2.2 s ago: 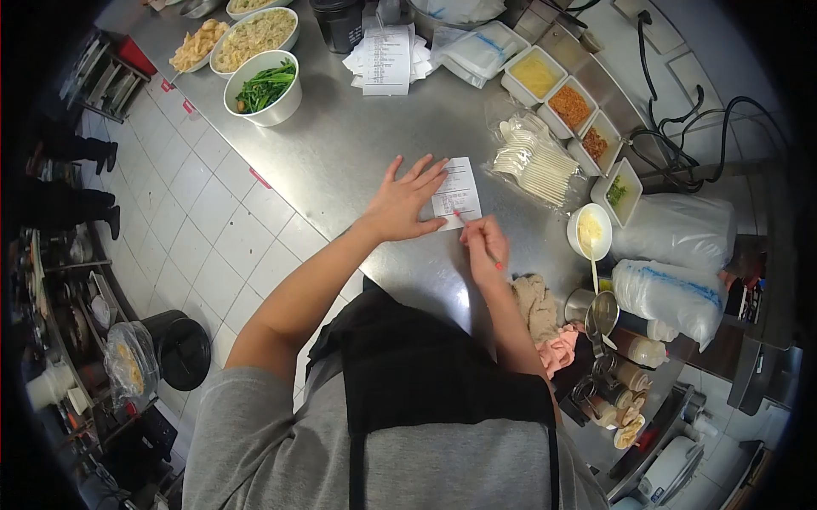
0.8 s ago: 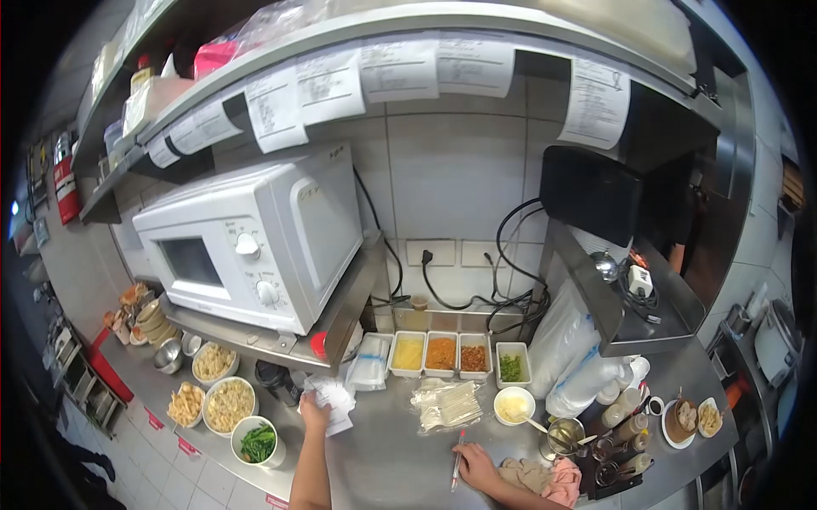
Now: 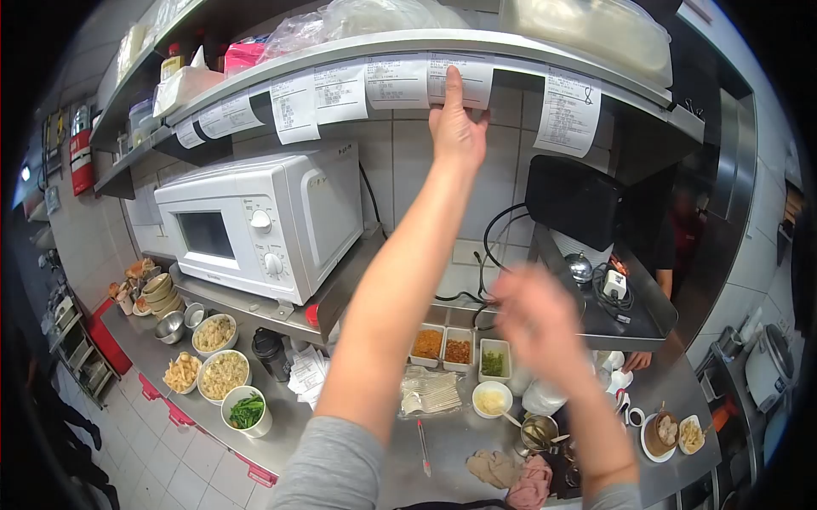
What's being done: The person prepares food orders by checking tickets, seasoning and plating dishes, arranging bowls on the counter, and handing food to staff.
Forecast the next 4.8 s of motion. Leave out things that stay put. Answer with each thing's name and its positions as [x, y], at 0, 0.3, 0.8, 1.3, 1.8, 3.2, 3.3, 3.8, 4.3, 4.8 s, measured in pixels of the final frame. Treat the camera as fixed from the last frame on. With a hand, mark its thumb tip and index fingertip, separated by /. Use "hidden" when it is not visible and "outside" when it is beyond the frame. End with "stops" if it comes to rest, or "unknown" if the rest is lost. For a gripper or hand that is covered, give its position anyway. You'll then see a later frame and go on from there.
white order ticket: [460, 82] [517, 87] [494, 100] hidden hidden hidden hidden hidden hidden hidden
square white plate of fried strips: [183, 374] [183, 374] [183, 374] [183, 374] [183, 374] [185, 371] [184, 372] [175, 388] [245, 454] [329, 454]
white bowl of fried rice: [225, 376] [225, 376] [225, 376] [225, 376] [225, 376] [211, 364] [221, 370] [322, 428] [388, 427] [381, 426]
left hand: [453, 74]/[455, 78] [521, 74]/[515, 75] [457, 272]/[509, 257] [223, 450]/[253, 429] [192, 397]/[193, 398] [171, 384]/[178, 386] [171, 384]/[179, 386] [163, 404]/[172, 404] [216, 470]/[225, 472] [312, 476]/[321, 473]
right hand: [513, 315]/[504, 292] [588, 107]/[573, 74] [494, 330]/[484, 284] [357, 461]/[346, 451] [246, 380]/[246, 369] [246, 366]/[241, 359] [260, 372]/[254, 364] [374, 453]/[374, 440] [424, 455]/[426, 443] [540, 441]/[548, 433]

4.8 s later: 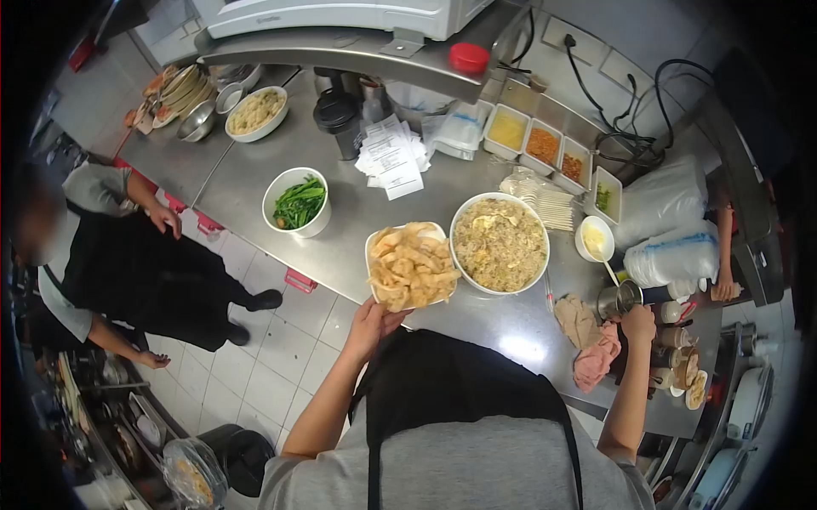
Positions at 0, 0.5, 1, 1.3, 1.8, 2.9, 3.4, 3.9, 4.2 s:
metal tongs: hidden [622, 281] [442, 268] [450, 241] [455, 235] [447, 241] [456, 276] [457, 246] [453, 263]
left hand: [384, 298]/[392, 292] [394, 314]/[392, 302] [405, 257]/[401, 243] [384, 297]/[370, 279] [371, 260]/[364, 243] [382, 282]/[373, 259] [391, 281]/[381, 267] [381, 288]/[370, 272] [383, 278]/[374, 262]
right hand: [627, 315]/[635, 309] [632, 298]/[636, 293] [459, 280]/[471, 275] [467, 251]/[477, 249] [476, 243]/[473, 227] [466, 254]/[468, 239] [484, 282]/[486, 273] [487, 256]/[480, 240] [475, 270]/[467, 253]

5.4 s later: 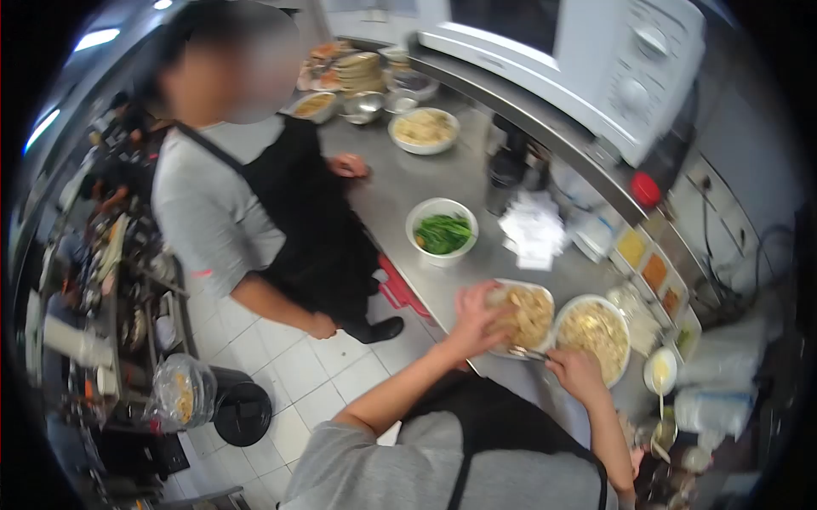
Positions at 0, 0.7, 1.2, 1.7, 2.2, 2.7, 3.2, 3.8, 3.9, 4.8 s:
square white plate of fried strips: [521, 317] [520, 319] [521, 319] [519, 322] [515, 321] [515, 321] [510, 330] [506, 407] [505, 421] [502, 465]
metal tongs: [534, 356] [538, 354] [548, 360] [586, 369] [670, 462] hidden hidden hidden hidden hidden
left hand: [507, 332]/[513, 309] [485, 337]/[486, 316] [500, 374]/[499, 347] [511, 373]/[508, 355] [459, 326]/[452, 324] [503, 290]/[496, 288] [484, 302]/[477, 306] unknown
right hand: [549, 364]/[551, 358] [553, 365]/[556, 358] [561, 375]/[564, 365] [596, 391]/[601, 376] [671, 467]/[673, 472] [654, 450]/[663, 452] [557, 412]/[550, 415] unknown

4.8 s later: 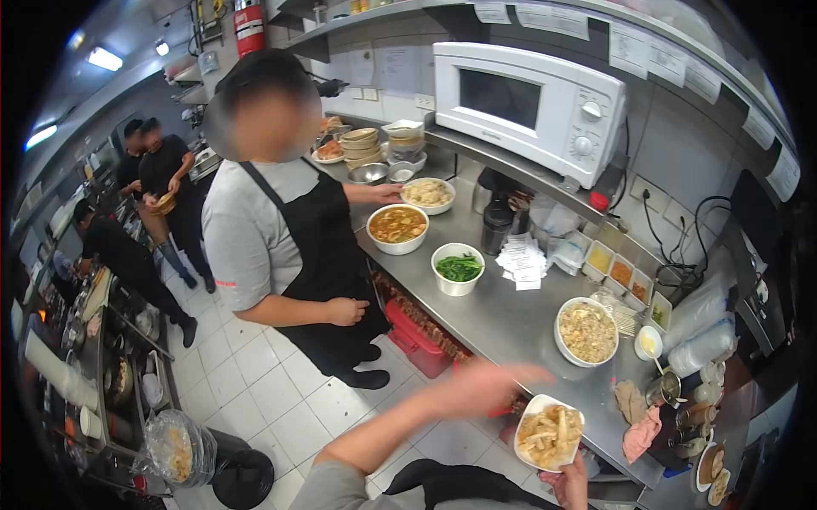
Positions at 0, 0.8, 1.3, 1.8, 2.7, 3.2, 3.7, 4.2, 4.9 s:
red and clear pen: [615, 382] [615, 382] [615, 382] [615, 382] [615, 382] [615, 382] [615, 382] [618, 359] [624, 358]
square white plate of fried strips: [549, 433] [538, 436] [522, 436] [514, 434] [560, 457] [592, 460] [588, 443] [628, 472] [626, 492]
left hand: [510, 392]/[537, 376] [438, 455]/[436, 465] [385, 468]/[392, 451] [404, 448]/[400, 435] [422, 472]/[421, 468] [468, 460]/[466, 449] [541, 368]/[543, 339] [618, 384]/[623, 377] [631, 406]/[634, 397]
right hand: [566, 455]/[561, 443] [552, 459]/[552, 446] [536, 458]/[537, 446] [529, 460]/[533, 447] [576, 491]/[579, 466] [611, 487]/[611, 464] [605, 474]/[608, 451] [636, 500]/[644, 481] outside/[641, 502]

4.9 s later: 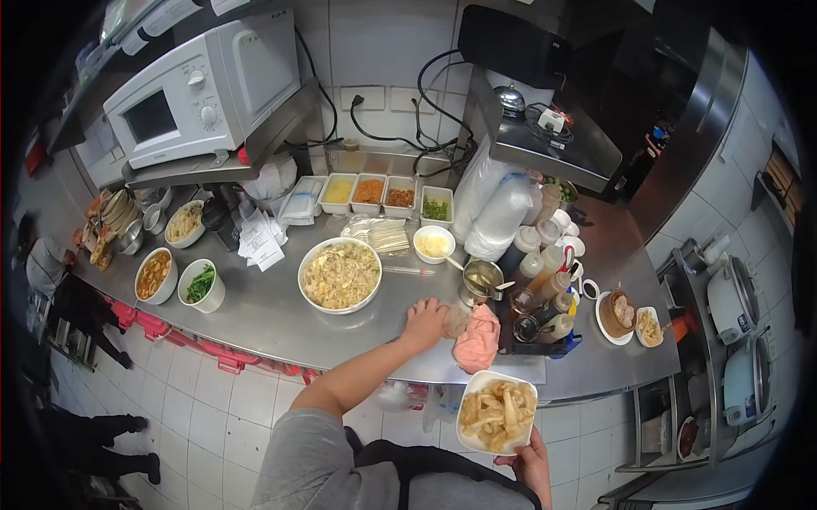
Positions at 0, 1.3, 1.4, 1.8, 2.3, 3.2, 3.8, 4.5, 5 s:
square white plate of fried strips: [497, 413] [443, 390] [446, 387] [451, 388] [453, 390] [404, 386] [331, 374] [293, 367] [294, 355]
brown cloth: [452, 320] [390, 407] [378, 404] [395, 326] stops
left hand: [442, 321]/[441, 310] [382, 407]/[385, 394] [374, 398]/[375, 394] [391, 353]/[388, 333] [395, 359]/[391, 344] [289, 438]/[272, 429] [242, 357]/[251, 367] [161, 304]/[171, 304] [165, 246]/[170, 246]
right hand: [519, 450]/[520, 420] [483, 408]/[479, 390] [485, 402]/[481, 386] [490, 408]/[487, 389] [491, 412]/[486, 397] [448, 409]/[442, 381] [384, 409]/[385, 378] [343, 388]/[347, 374] [353, 394]/[354, 365]

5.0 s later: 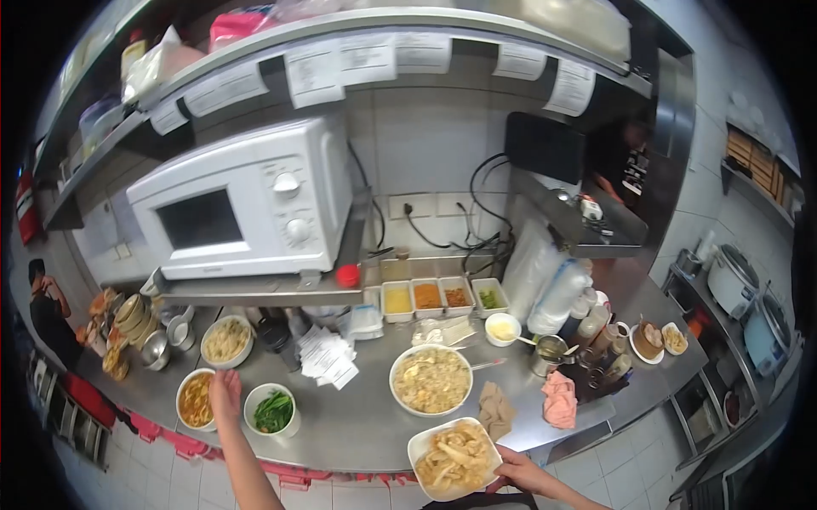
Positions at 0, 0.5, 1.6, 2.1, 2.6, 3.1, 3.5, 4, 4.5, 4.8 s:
square white plate of fried strips: [454, 459] [455, 426] hidden hidden [604, 438] [648, 449] [641, 407] [628, 398] stops
white bowl of fried rice: [227, 340] [228, 341] hidden hidden [368, 446] [629, 427] [665, 377] [663, 351] [665, 359] [661, 365]
square white plate of fried strips: [674, 339] [674, 339] [674, 339] [674, 339] [674, 339] [674, 339] [674, 339] [674, 339] [661, 304] [643, 281]
left hand: [220, 370]/[222, 368] [229, 347]/[233, 347] unknown
right hand: [499, 473]/[486, 451] [486, 450]/[482, 425] unknown

